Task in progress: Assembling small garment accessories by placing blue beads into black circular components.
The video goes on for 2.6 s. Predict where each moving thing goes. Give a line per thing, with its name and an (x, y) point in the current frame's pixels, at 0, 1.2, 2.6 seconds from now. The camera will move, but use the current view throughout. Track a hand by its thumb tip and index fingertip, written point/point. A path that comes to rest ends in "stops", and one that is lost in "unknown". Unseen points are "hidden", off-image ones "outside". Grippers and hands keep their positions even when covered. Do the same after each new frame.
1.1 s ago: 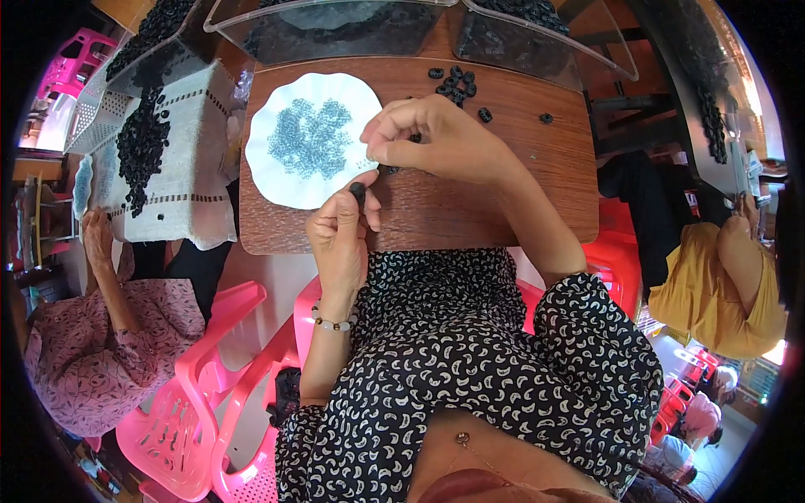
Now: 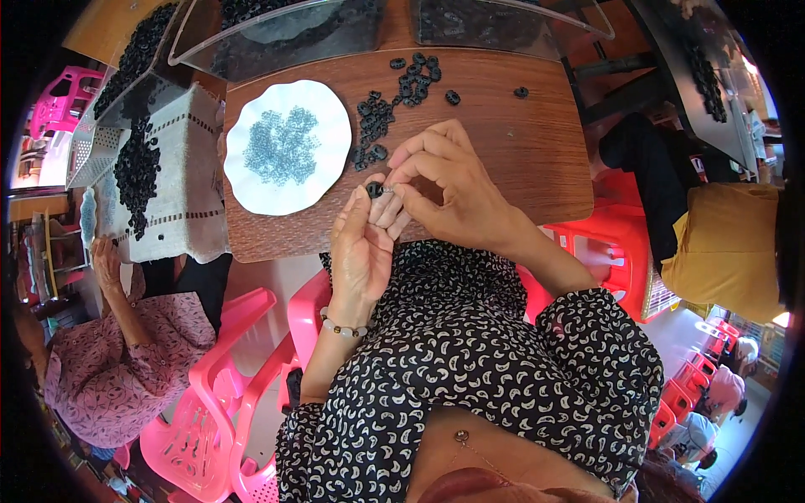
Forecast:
black circular component: (374, 190) (403, 200) (396, 189)
left hand: (354, 191)/(377, 177) (395, 208)/(403, 190) (405, 197)/(400, 174)
right hand: (405, 188)/(402, 181) (418, 201)/(411, 187) (420, 161)/(411, 150)

